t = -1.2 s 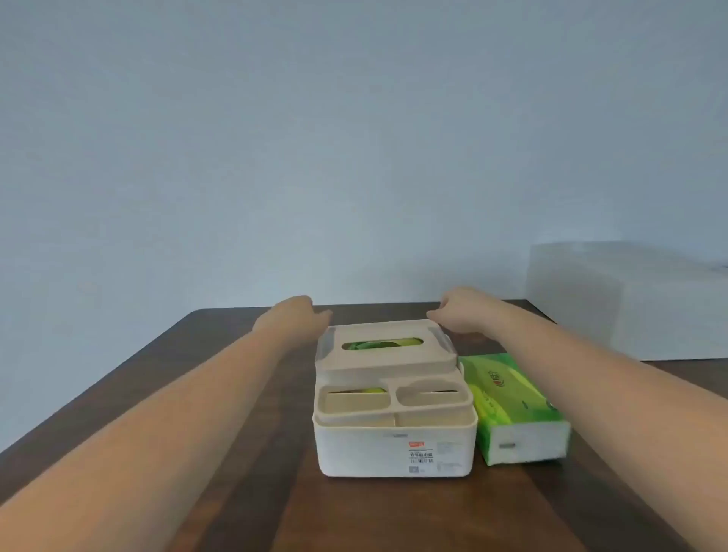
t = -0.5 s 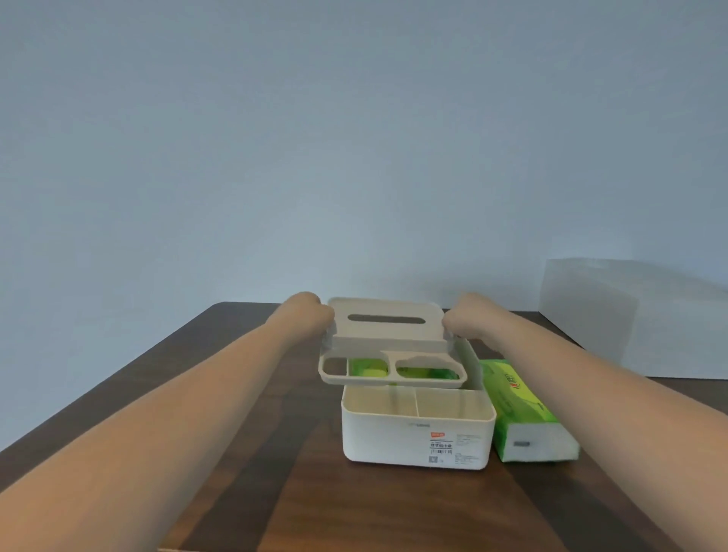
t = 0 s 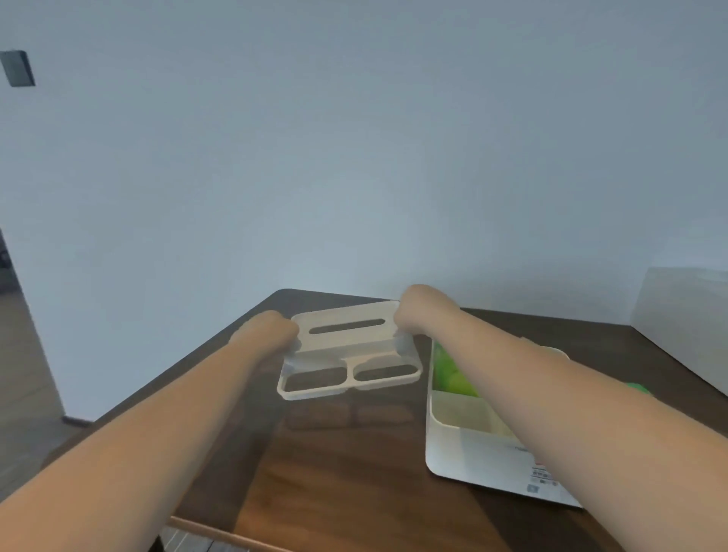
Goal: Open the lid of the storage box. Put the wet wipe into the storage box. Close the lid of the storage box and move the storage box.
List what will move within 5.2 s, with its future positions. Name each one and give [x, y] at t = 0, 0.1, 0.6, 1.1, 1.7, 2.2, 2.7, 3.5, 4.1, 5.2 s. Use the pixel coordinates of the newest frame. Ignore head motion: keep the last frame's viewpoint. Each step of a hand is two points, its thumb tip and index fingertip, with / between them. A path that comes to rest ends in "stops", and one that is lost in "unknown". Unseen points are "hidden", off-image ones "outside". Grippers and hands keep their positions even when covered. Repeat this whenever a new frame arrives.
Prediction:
white slotted box lid: [348, 349] [339, 362] [327, 392] [333, 392] [333, 392] [333, 392] [333, 392] [333, 392] [323, 387] [492, 354]
flat crumpled green wipe pack: [453, 373] [453, 373] [453, 373] [453, 373] [453, 373] [488, 348] [426, 293] [421, 342] stops
full green wipe pack: [639, 389] [639, 389] [639, 389] [639, 389] [639, 389] [672, 468] [637, 339] [520, 378] [526, 376] [526, 376]
left hand: [281, 343]/[283, 345] [271, 355]/[271, 359] [263, 378]/[260, 376] [319, 331]/[316, 333] [462, 370]/[455, 335] [465, 332]/[468, 339] [390, 297]/[398, 309] [377, 330]/[374, 320] [274, 361]/[267, 360] [429, 337]/[435, 336]
right hand: [407, 321]/[411, 325] [392, 333]/[395, 339] [376, 380]/[378, 370] [418, 312]/[412, 314] [575, 346]/[611, 351] [580, 443]/[595, 382] [590, 333]/[601, 272] [477, 385]/[447, 337] [358, 371]/[369, 372] [582, 361]/[588, 363]

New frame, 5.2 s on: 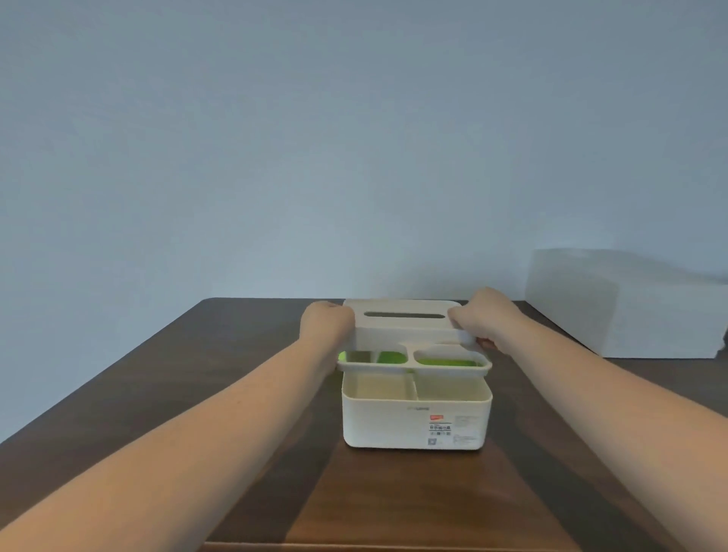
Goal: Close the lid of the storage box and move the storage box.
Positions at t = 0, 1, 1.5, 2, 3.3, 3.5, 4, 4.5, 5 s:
white slotted box lid: [409, 337] [410, 358] [409, 358] [407, 356] [409, 355] [422, 349] [486, 319] [502, 290] [505, 283]
white storage box: [416, 407] [416, 407] [416, 407] [416, 407] [410, 410] [425, 405] [488, 363] [507, 325] [508, 314]
full green wipe pack: [421, 360] [421, 360] [421, 360] [421, 360] [417, 348] [429, 341] [497, 302] [506, 276] [506, 271]
left hand: [340, 325]/[344, 322] [345, 347]/[358, 345] unknown
right hand: [466, 330]/[469, 330] [471, 347]/[469, 354] [468, 338]/[466, 350] [471, 345]/[465, 347] [489, 402]/[479, 420] [508, 406]/[495, 405] [550, 355]/[548, 352] [552, 308]/[550, 308] [551, 300]/[545, 302]

